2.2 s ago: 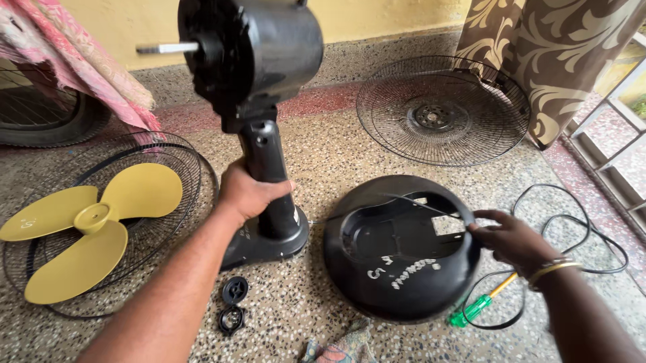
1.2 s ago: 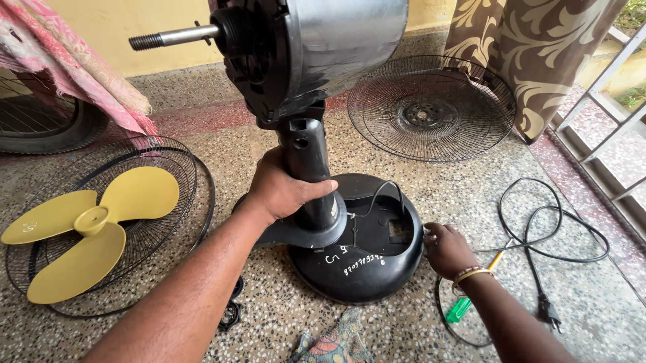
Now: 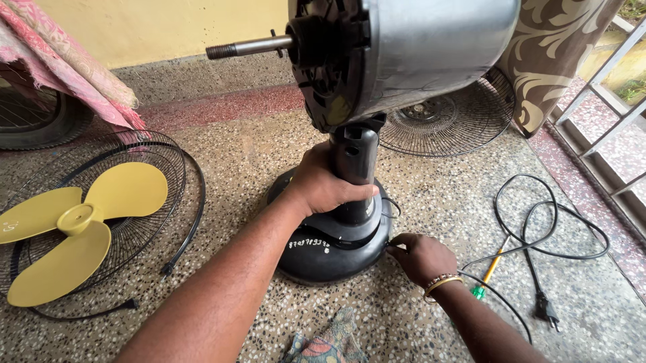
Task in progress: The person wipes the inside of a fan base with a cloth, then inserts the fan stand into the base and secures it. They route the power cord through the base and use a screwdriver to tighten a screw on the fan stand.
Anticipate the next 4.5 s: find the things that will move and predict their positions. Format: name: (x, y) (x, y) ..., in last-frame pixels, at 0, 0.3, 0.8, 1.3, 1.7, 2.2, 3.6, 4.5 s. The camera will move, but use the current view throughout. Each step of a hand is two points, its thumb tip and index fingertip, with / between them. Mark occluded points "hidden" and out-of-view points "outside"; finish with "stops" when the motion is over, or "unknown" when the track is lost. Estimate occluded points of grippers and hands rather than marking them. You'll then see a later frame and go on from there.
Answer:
black fan stand with motor: (354, 136) (350, 135) (353, 130) (355, 136) (356, 131) (359, 136) (374, 154) (382, 157)
round black fan base: (325, 234) (325, 234) (325, 234) (325, 234) (340, 234) (337, 232) (335, 233) (329, 236)
left hand: (371, 195)/(359, 165) (370, 195)/(363, 169) (371, 195)/(367, 166) (370, 195)/(365, 165) (372, 193)/(366, 164) (373, 195)/(366, 164) (385, 213)/(383, 187) (386, 218)/(385, 186)
right hand: (392, 253)/(397, 252) (395, 245)/(403, 248) (405, 247)/(407, 252) (413, 242)/(412, 244) (403, 230)/(410, 245) (399, 233)/(410, 242) (363, 254)/(389, 204) (360, 244)/(379, 207)

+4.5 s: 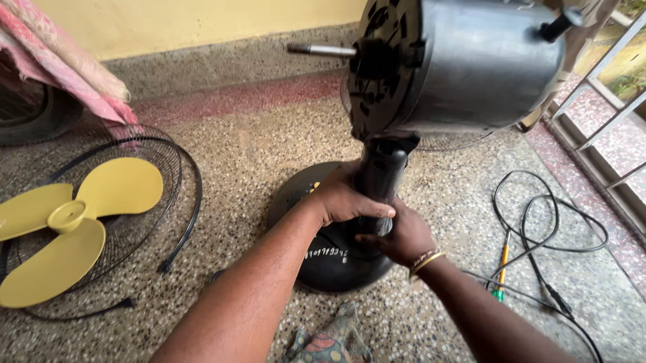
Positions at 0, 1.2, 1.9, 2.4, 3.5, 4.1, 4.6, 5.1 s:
black fan stand with motor: (386, 153) (419, 144) (501, 106) (462, 96) (357, 118) (378, 136) (367, 125) (368, 123)
left hand: (391, 216)/(388, 183) (300, 199)/(290, 187) (285, 199)/(278, 189) (277, 202)/(287, 184) (300, 213)/(291, 196) (338, 217)/(292, 194) (373, 232)/(334, 181) (395, 222)/(358, 201)
right hand: (363, 242)/(381, 205) (360, 208)/(370, 185) (389, 175)/(397, 159) (375, 187)/(385, 173) (337, 200)/(357, 166) (346, 203)/(364, 180) (356, 205)/(364, 174) (417, 252)/(425, 250)

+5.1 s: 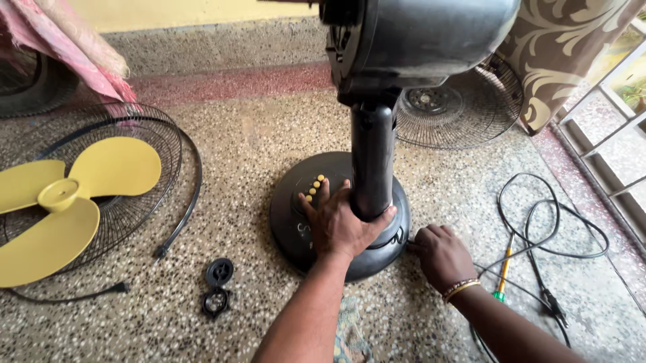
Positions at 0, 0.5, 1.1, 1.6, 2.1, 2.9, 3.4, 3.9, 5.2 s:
black fan stand with motor: (372, 113) (346, 112) (338, 111) (379, 119) (380, 131) (378, 134) (373, 137) (373, 123) (245, 95)
round black fan base: (340, 217) (340, 217) (340, 217) (340, 217) (340, 217) (340, 217) (340, 217) (322, 218) (372, 228)
left hand: (395, 214)/(358, 192) (392, 208)/(358, 198) (387, 204)/(354, 196) (390, 213)/(350, 190) (387, 221)/(347, 194) (359, 231)/(347, 193) (392, 188)/(374, 159) (394, 165)/(373, 140) (277, 87)/(279, 104)
right hand: (413, 246)/(421, 244) (413, 241)/(419, 240) (418, 241)/(421, 244) (445, 252)/(449, 252) (390, 235)/(400, 202) (363, 235)/(394, 195) (379, 248)/(410, 236) (375, 249)/(403, 241) (428, 191)/(406, 170)

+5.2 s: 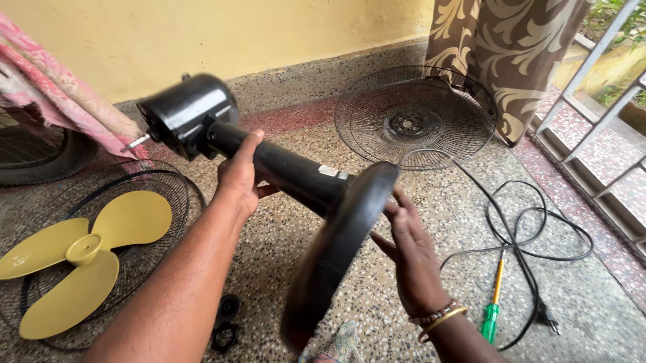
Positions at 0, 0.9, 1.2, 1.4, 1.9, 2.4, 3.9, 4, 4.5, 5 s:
black fan stand with motor: (234, 142) (258, 179) (260, 183) (266, 178) (279, 171) (276, 178) hidden hidden hidden hidden
round black fan base: (341, 254) (299, 258) (309, 261) (309, 265) (313, 291) (324, 305) (291, 252) (295, 253) (295, 246) (308, 247)
left hand: (260, 133)/(266, 146) (271, 170)/(291, 189) (269, 172)/(295, 195) (268, 164)/(299, 193) (316, 206)/(304, 206) (320, 185)/(322, 217) (250, 128)/(280, 169) (254, 126)/(282, 169) (263, 115)/(282, 166) (275, 119)/(293, 166)
right hand: (399, 214)/(383, 195) (318, 264)/(360, 190) (298, 268)/(367, 182) (290, 272)/(366, 187) (292, 278)/(365, 190) (308, 258)/(375, 198) (316, 240)/(358, 205) (297, 268)/(369, 203) (279, 323)/(351, 204) (310, 252)/(380, 199)

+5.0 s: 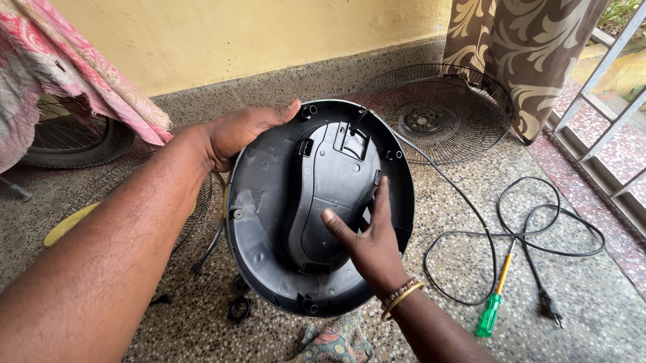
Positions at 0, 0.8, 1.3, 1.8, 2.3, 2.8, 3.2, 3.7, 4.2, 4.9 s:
black fan stand with motor: hidden (280, 171) (286, 182) (301, 182) (305, 177) (259, 115) (274, 121) (317, 142) (322, 150) (329, 153)
round black fan base: (319, 208) (349, 257) (355, 256) (361, 233) (362, 225) (345, 250) (320, 247) (319, 244) (318, 251) (308, 274)
patterned wiping cloth: (336, 343) (336, 343) (336, 343) (336, 343) (336, 343) (336, 343) (336, 343) (336, 343) (336, 343) outside
left hand: (294, 102)/(310, 145) (362, 189)/(353, 193) (343, 176)/(332, 188) (282, 179)/(320, 199) (301, 163)/(302, 169) (286, 114)/(274, 115) (310, 124)/(286, 126) (348, 150)/(323, 144) (352, 165)/(330, 156) (352, 180)/(336, 169)
right hand: (322, 218)/(387, 178) (385, 181)/(395, 205) (383, 184)/(391, 203) (390, 187)/(423, 206) (408, 186)/(392, 203) (409, 201)/(386, 206) (386, 218)/(380, 225) (371, 245)/(382, 236) (372, 249)/(386, 247) (325, 358)/(322, 352)

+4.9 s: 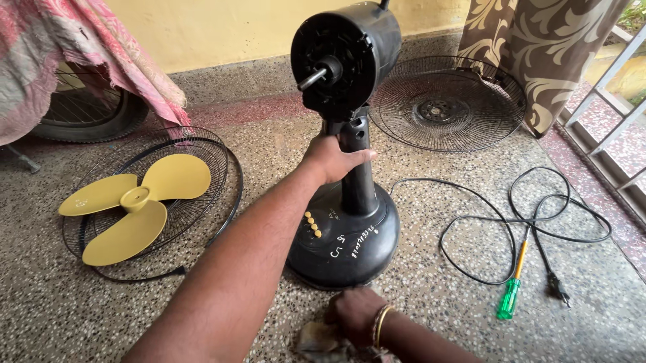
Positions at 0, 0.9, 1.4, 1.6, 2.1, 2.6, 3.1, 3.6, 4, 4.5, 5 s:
green and yellow screwdriver: (516, 276) (516, 276) (516, 276) (516, 276) (516, 276) (520, 268) (444, 166) (432, 174) (442, 178) (435, 175) (424, 180)
left hand: (373, 156)/(356, 146) (375, 160)/(357, 150) (375, 159)/(356, 150) (377, 159)/(357, 150) (378, 158)/(359, 149) (380, 159)/(360, 148) (379, 155)/(358, 148) (377, 152)/(354, 143) (364, 127)/(355, 116) (357, 123)/(345, 121) (355, 122)/(345, 122)
right hand: (338, 327)/(335, 322) (316, 280)/(322, 234) (307, 255)/(311, 226) (304, 268)/(302, 245) (494, 254)/(532, 258) (515, 261)/(524, 270) (446, 178)/(445, 166) (437, 190)/(441, 179) (443, 187)/(449, 179) (435, 186)/(441, 178) (424, 193)/(431, 184)

